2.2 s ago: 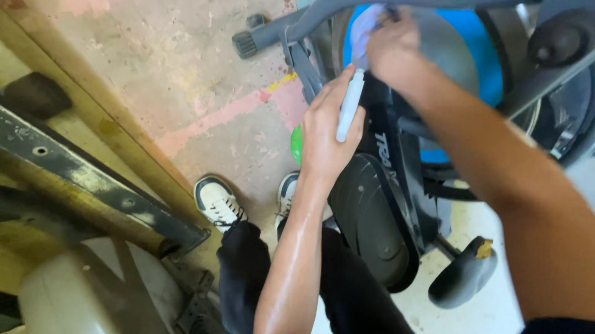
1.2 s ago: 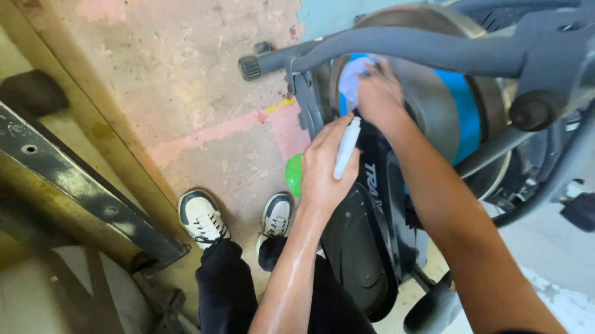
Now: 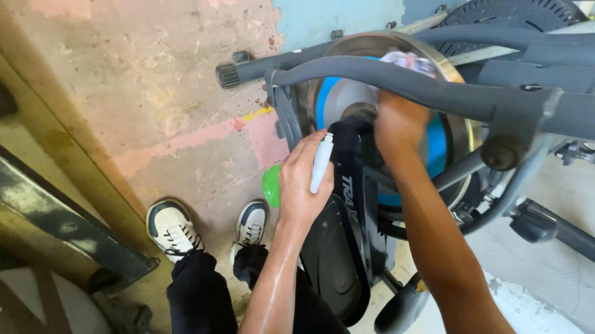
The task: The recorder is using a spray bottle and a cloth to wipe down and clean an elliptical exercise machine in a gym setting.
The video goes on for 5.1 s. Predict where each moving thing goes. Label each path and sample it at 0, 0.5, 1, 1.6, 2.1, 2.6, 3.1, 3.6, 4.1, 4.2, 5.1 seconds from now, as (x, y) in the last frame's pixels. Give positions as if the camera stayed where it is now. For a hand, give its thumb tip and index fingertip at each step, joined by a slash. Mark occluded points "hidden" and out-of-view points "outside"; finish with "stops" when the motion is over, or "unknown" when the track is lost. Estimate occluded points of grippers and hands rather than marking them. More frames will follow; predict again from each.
green spray bottle with white nozzle: (299, 174) (302, 174) (318, 191) (322, 201) (330, 246) (341, 260) (357, 273) (388, 291) (391, 287) (392, 284) (397, 302)
pale lavender cleaning cloth: (407, 67) (340, 95) (418, 111) (420, 138) (421, 164) (390, 156) (460, 133) (414, 209) (406, 185) (417, 185) (398, 180)
left hand: (323, 159)/(324, 133) (328, 161)/(328, 133) (343, 178)/(345, 150) (350, 192)/(353, 162) (366, 236)/(372, 208) (378, 257)/(388, 230) (384, 275)/(398, 248) (405, 292)/(422, 264) (396, 279)/(411, 252) (398, 279)/(411, 249) (405, 298)/(418, 266)
right hand: (380, 89)/(385, 63) (330, 109)/(328, 101) (409, 128)/(412, 108) (421, 93)/(432, 82) (427, 177)/(428, 160) (392, 174)/(388, 143) (418, 151)/(432, 122) (402, 229)/(415, 212) (402, 193)/(419, 188) (404, 191)/(436, 186) (382, 191)/(419, 180)

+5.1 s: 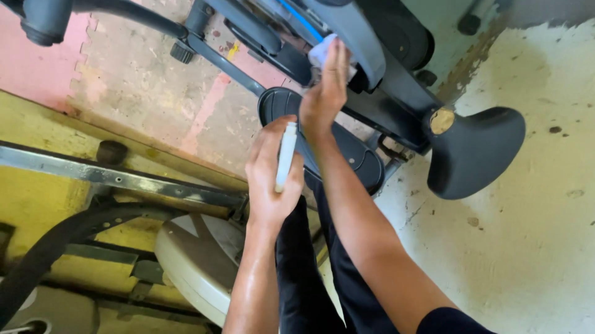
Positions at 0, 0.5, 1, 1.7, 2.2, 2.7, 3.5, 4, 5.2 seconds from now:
green spray bottle with white nozzle: (282, 163) (293, 177) (293, 176) (333, 184) (335, 184) (333, 184) (319, 175) (345, 183) (371, 190)
pale lavender cleaning cloth: (327, 58) (350, 104) (299, 66) (334, 136) (328, 137) (331, 137) (318, 82) (386, 120) (381, 146)
left hand: (293, 157)/(289, 122) (302, 174)/(306, 141) (309, 173)/(311, 142) (348, 173)/(343, 151) (349, 170)/(345, 147) (352, 170)/(347, 147) (335, 163)/(333, 139) (365, 172)/(365, 149) (378, 186)/(380, 171)
right hand: (332, 80)/(337, 41) (358, 130)/(345, 114) (300, 87)/(290, 68) (343, 154)/(334, 145) (336, 156)/(332, 144) (338, 155)/(332, 143) (333, 95)/(321, 89) (386, 148)/(379, 133) (381, 144)/(384, 141)

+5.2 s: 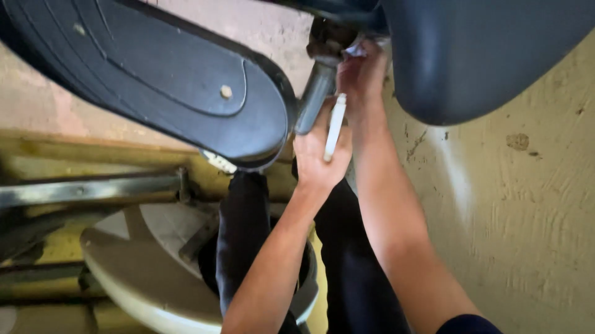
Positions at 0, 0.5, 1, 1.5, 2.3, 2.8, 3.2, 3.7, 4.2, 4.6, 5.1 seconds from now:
green spray bottle with white nozzle: (329, 137) (331, 139) (336, 132) (340, 131) (344, 126) (337, 127) (321, 173) (341, 183) (343, 178) (360, 183) (366, 191)
pale lavender cleaning cloth: (359, 46) (373, 70) (338, 43) (404, 59) (357, 48) (314, 37) (384, 76) (382, 136) (383, 140) (362, 128) (339, 114)
left hand: (340, 127)/(338, 99) (349, 123)/(340, 95) (361, 116)/(346, 86) (368, 116)/(353, 88) (362, 113)/(355, 107) (353, 114)/(344, 106) (346, 167)/(341, 137) (369, 172)/(365, 150) (365, 162)/(364, 140) (386, 164)/(385, 150) (405, 171)/(407, 157)
right hand: (359, 42)/(363, 35) (384, 70)/(376, 69) (353, 41)/(353, 37) (434, 46)/(426, 44) (385, 51)/(378, 44) (348, 34)/(353, 33) (400, 82)/(403, 72) (404, 116)/(405, 109) (393, 124)/(396, 116) (370, 120)/(374, 111) (374, 135)/(378, 125)

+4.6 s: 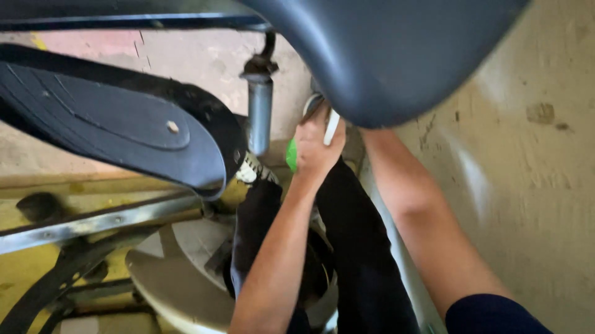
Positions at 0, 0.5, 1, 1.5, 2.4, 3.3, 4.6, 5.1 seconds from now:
green spray bottle with white nozzle: (313, 141) (314, 148) (312, 158) (317, 154) (332, 188) (283, 186) (281, 185) (284, 219)
pale lavender cleaning cloth: (334, 89) (311, 80) (304, 86) (315, 81) hidden (450, 24) outside outside
gray and blue elliptical machine: (205, 14) (205, 14) (205, 14) (205, 14) (205, 14) outside outside outside
left hand: (336, 117)/(334, 103) (350, 120)/(349, 104) (363, 141)/(359, 124) (362, 133)/(360, 118) (333, 181)/(332, 128) (298, 101)/outside (284, 97)/outside (304, 160)/(295, 40)
right hand: (342, 80)/(345, 69) (352, 95)/(355, 84) (374, 127)/(378, 115) (377, 139)/(381, 126) (377, 79)/(382, 58) outside outside outside

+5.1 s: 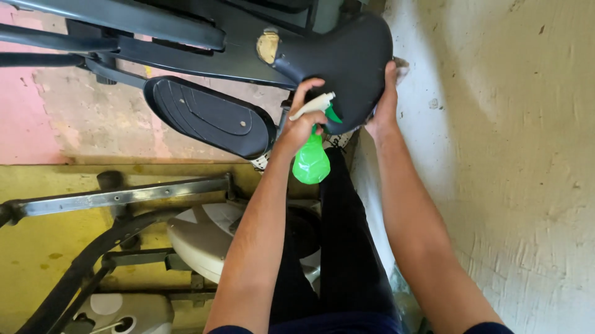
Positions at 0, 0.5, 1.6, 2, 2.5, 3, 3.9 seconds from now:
green spray bottle with white nozzle: (311, 145) (306, 156) (138, 320) outside outside outside outside
pale lavender cleaning cloth: (397, 74) (378, 106) (245, 155) (147, 149) outside outside outside
gray and blue elliptical machine: (186, 46) (187, 47) (85, 63) stops
left hand: (322, 120)/(322, 82) (321, 130)/(317, 92) (117, 302)/(89, 263) outside outside outside outside
right hand: (393, 64)/(368, 62) (388, 78)/(375, 75) (245, 159)/(242, 110) (121, 156)/(127, 100) outside outside outside

